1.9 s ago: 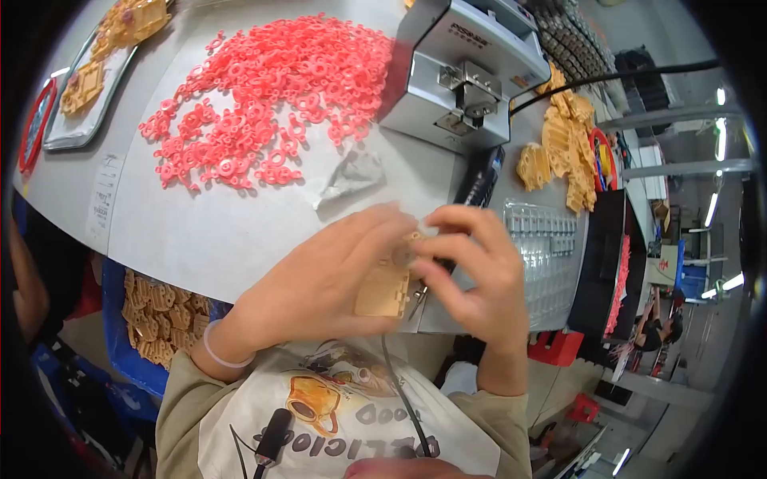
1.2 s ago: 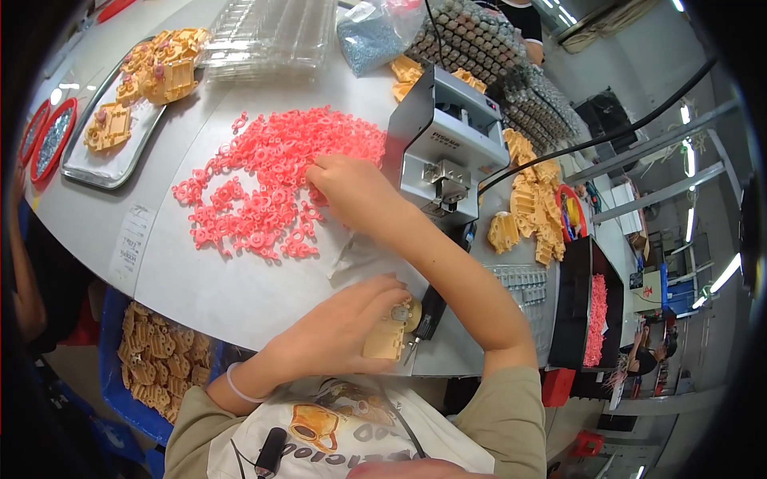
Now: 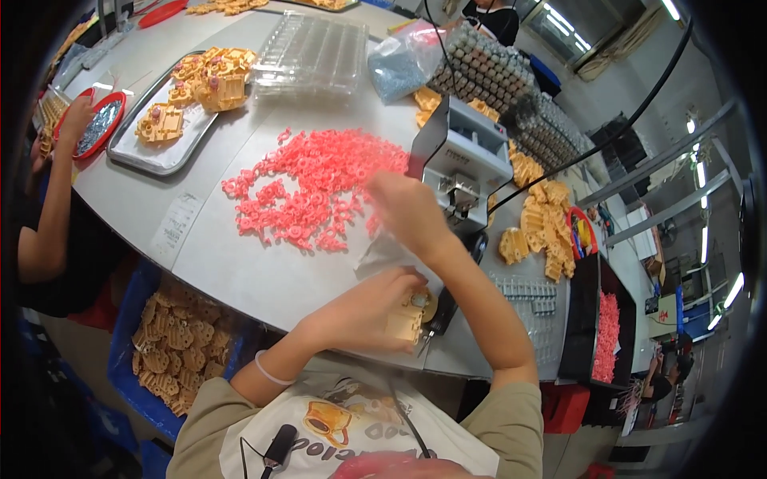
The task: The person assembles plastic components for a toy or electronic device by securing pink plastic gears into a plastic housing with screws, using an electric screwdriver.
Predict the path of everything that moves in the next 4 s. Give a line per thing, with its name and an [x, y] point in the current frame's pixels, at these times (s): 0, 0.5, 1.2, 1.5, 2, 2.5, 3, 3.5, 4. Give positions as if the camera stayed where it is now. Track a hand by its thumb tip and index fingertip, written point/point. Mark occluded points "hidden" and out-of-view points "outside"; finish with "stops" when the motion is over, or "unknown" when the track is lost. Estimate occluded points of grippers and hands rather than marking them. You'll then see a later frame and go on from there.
pink plastic ring gear: hidden hidden [421, 297] [419, 301] [453, 295] [445, 293] [423, 306] [423, 305] hidden
left hand: [406, 346]/[422, 286] [405, 344]/[419, 273] [402, 343]/[422, 271] [397, 344]/[422, 275] [402, 351]/[425, 276] [402, 351]/[427, 279] [403, 349]/[428, 284] [404, 350]/[428, 284] [413, 315]/[428, 295]
right hand: [374, 197]/[371, 193] [430, 301]/[428, 290] [419, 305]/[421, 286] [421, 310]/[428, 295] [441, 304]/[437, 279] [435, 309]/[438, 278] [423, 309]/[431, 299] [414, 314]/[427, 305] [450, 283]/[482, 265]

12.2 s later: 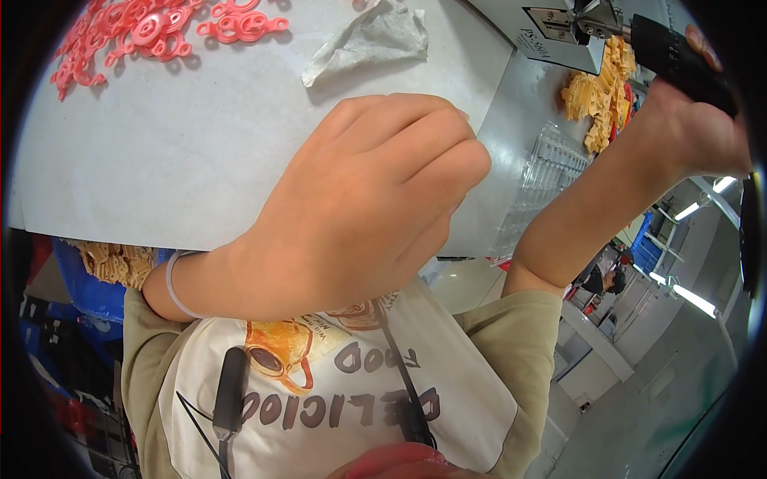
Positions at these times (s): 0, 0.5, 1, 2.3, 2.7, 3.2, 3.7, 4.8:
black electric screwdriver: hidden hidden [591, 264] [546, 279] [537, 283] [578, 278] [589, 257] [630, 247]
left hand: [430, 190]/[464, 177] [425, 176]/[455, 163] [431, 180]/[446, 159] [421, 186]/[432, 167] [440, 179]/[450, 164] [444, 182]/[450, 168] [451, 187]/[459, 176] unknown

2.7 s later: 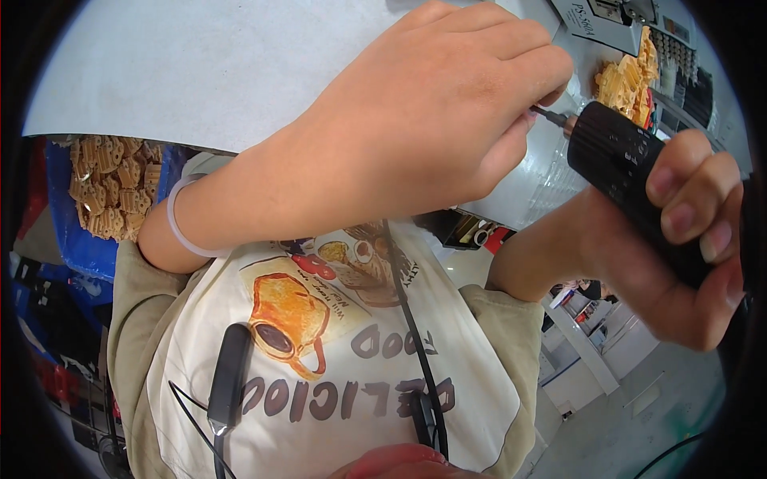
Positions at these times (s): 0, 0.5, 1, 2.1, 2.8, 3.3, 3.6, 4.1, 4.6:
black electric screwdriver: [647, 192] [665, 206] [652, 208] [669, 226] [627, 158] [569, 113] stops
left hand: [514, 117]/[528, 100] [517, 120]/[527, 106] [517, 131]/[530, 119] unknown
right hand: [730, 270]/[723, 232] [713, 283]/[702, 245] [711, 296]/[700, 264] [685, 225]/[694, 196] [627, 140]/[655, 128] [588, 170]/[616, 122] [608, 154]/[634, 144] [590, 127]/[602, 117] [596, 85]/[613, 57]

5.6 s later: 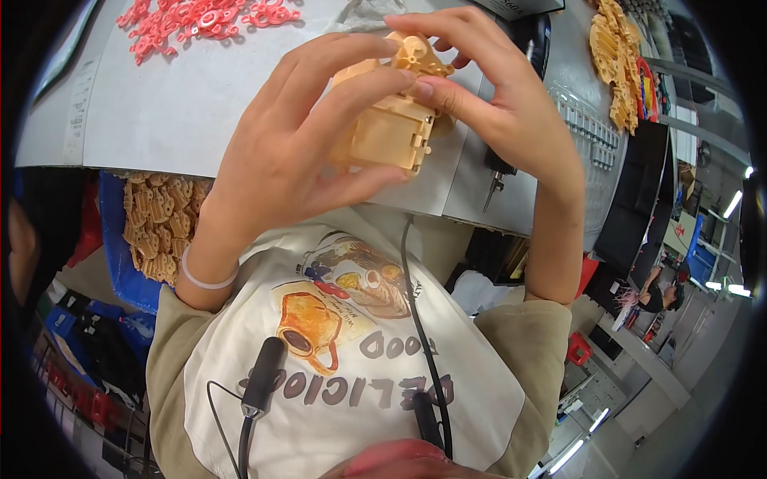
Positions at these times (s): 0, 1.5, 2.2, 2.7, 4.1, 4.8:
tan plastic housing: [389, 114] [407, 133] [412, 136] [404, 135] [358, 131] [349, 138]
left hand: [393, 166]/[411, 71] [395, 190]/[413, 74] [394, 188]/[427, 77] [416, 189]/[459, 85] [419, 166]/[420, 82] [410, 157]/[432, 81]
right hand: [423, 78]/[404, 15] [539, 137]/[558, 77] [586, 149]/[603, 148] [596, 152]/[611, 157] [500, 104]/[468, 62] outside

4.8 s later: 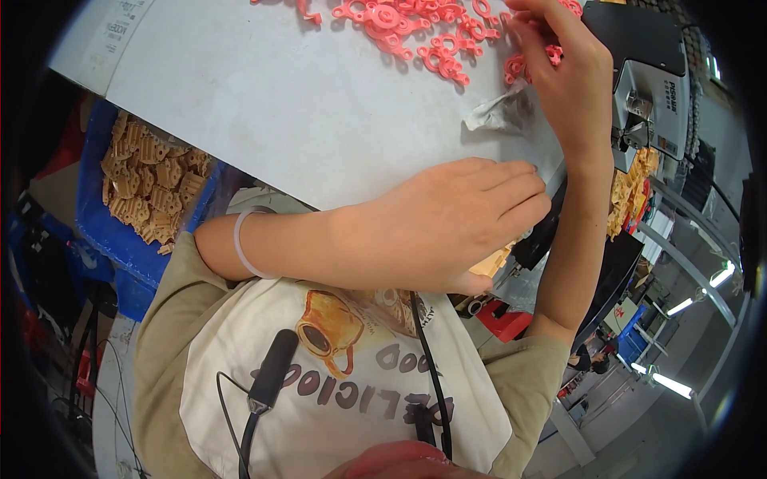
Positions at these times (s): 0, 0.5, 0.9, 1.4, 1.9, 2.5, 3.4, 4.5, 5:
black electric screwdriver: [545, 225] [545, 225] [545, 225] [545, 225] [545, 225] [545, 225] [644, 280] [697, 182] [695, 187]
tan plastic housing: [494, 255] [487, 243] [493, 231] [492, 231] [489, 242] [492, 241] [484, 250] [487, 204] [488, 206]
pink plastic ring gear: [513, 19] [541, 213] [519, 211] [517, 212] [514, 213] [525, 223] hidden hidden hidden
left hand: [486, 248]/[535, 209] [479, 258]/[530, 203] [473, 258]/[544, 188] [472, 257]/[543, 187] [474, 268]/[541, 203] [472, 271]/[542, 201] [510, 224]/[524, 220] [484, 248]/[514, 233] [484, 251]/[513, 240]
right hand: [522, 31]/[522, 13] [543, 218]/[559, 198] [516, 219]/[532, 208] [513, 219]/[533, 212] [506, 219]/[527, 219] [530, 234]/[563, 211] [664, 288]/[662, 239] [738, 208]/[741, 195] [740, 225]/[727, 218]

